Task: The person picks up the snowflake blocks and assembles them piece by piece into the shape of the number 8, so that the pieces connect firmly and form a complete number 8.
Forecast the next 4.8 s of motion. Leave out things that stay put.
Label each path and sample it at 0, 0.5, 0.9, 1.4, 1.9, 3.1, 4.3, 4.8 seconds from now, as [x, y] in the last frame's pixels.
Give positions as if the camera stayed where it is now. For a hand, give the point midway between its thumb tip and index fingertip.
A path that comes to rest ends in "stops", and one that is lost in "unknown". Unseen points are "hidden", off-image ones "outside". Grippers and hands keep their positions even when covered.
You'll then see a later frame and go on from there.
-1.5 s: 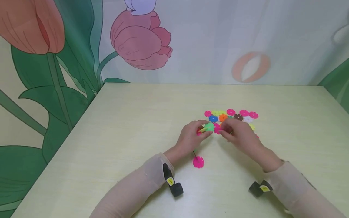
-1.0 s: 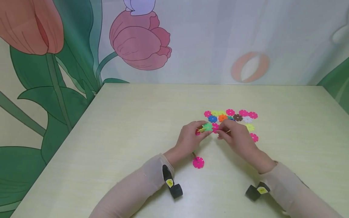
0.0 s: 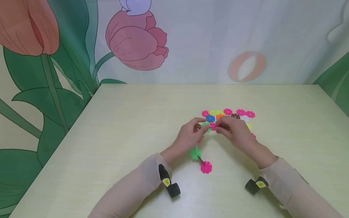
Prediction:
dark blue snowflake block: hidden hidden [228, 123] [229, 122] [229, 121] [220, 125] [212, 129] [212, 129]
right hand: [212, 128] [211, 129] [222, 122] [229, 126] [225, 122] [217, 127] [212, 131] [212, 131]

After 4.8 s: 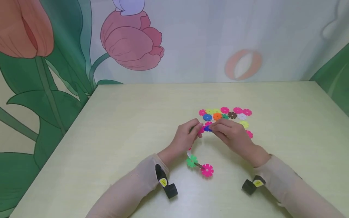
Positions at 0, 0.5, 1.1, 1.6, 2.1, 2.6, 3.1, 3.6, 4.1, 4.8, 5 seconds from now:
dark blue snowflake block: [208, 128] [213, 120] [212, 125] [209, 127] [207, 127] [202, 123] [201, 124] [200, 124] [202, 125] stops
green snowflake block: [227, 128] [227, 128] [227, 128] [227, 128] [227, 128] [227, 128] [227, 126] [226, 122] [212, 125] [210, 128] [209, 128]
left hand: [200, 128] [198, 123] [202, 126] [201, 128] [207, 124] [200, 122] [201, 124] [200, 124] [201, 124] stops
right hand: [208, 130] [212, 123] [210, 125] [207, 127] [206, 126] [216, 120] [223, 125] [223, 122] [211, 128] [210, 130] [209, 130]

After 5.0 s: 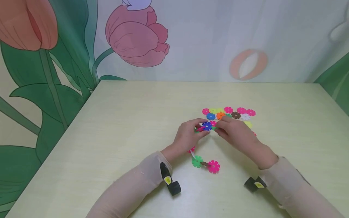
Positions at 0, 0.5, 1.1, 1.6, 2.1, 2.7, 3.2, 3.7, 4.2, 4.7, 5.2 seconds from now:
chain of linked snowflake blocks: [193, 150] [194, 152] [200, 157] [199, 156] [199, 156] [199, 156] [199, 157] [198, 157] [198, 158] [198, 158] [196, 159]
dark blue snowflake block: [207, 126] [207, 127] [199, 128] [198, 127] [198, 127] [197, 127] [197, 127] [198, 128] stops
green snowflake block: [214, 128] [213, 127] [210, 127] [207, 125] [208, 124] [208, 125] [208, 125] [209, 126] [208, 127] [206, 128] [203, 129]
right hand: [213, 129] [212, 127] [212, 125] [214, 123] [211, 124] [212, 122] [216, 121] [213, 121] [211, 123] stops

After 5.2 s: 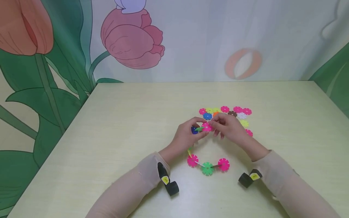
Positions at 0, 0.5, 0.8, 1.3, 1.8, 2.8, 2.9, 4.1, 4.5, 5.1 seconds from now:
dark blue snowflake block: [195, 130] [193, 129] [193, 129] [194, 130] [194, 130] [194, 129] [193, 129] [193, 129] [191, 128] [191, 142]
pink snowflake block: [207, 127] [205, 126] [205, 126] [205, 127] [205, 127] [204, 126] [204, 126] [202, 126] [202, 123] [195, 127]
orange snowflake block: [219, 124] [219, 124] [219, 124] [218, 125] [217, 125] [217, 126] [216, 126] [207, 127] [207, 124] [204, 126]
right hand: [207, 123] [215, 121] [219, 124] [217, 124] [215, 125] [215, 126] [215, 126] [207, 128] [207, 126] [202, 128]

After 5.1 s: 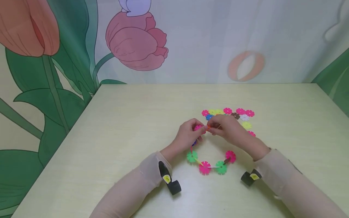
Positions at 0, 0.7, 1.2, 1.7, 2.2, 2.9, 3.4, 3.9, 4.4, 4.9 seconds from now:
brown snowflake block: [235, 116] [235, 116] [234, 116] [234, 116] [235, 116] [221, 124] [216, 126] [216, 126] [214, 127] [210, 127]
right hand: [205, 129] [223, 116] [230, 115] [229, 115] [230, 115] [217, 122] [213, 126] [214, 125] [210, 126] [208, 124]

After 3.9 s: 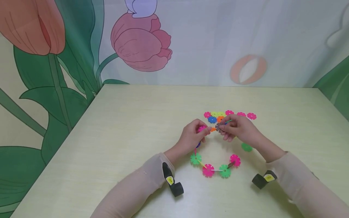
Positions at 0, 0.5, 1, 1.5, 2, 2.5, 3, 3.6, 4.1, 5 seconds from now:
dark blue snowflake block: [198, 145] [199, 144] [194, 148] hidden hidden hidden hidden hidden hidden [193, 150]
pink snowflake block: [202, 129] [201, 129] [200, 131] [199, 130] [199, 131] [199, 131] [199, 131] [199, 131] [199, 131] [199, 139]
orange snowflake block: [212, 129] [211, 129] [206, 129] [203, 130] [203, 130] [203, 131] [203, 131] [204, 131] [204, 130] hidden
brown snowflake block: [219, 128] [217, 129] [213, 128] [210, 129] stops
yellow snowflake block: [233, 134] [233, 134] [233, 134] [233, 134] [233, 134] [232, 134] [232, 133] [226, 130] [218, 132] [214, 130]
right hand: [216, 127] [213, 127] [211, 126] [214, 126] [226, 130] [227, 133] [228, 131] [223, 130] [218, 134] [214, 131]

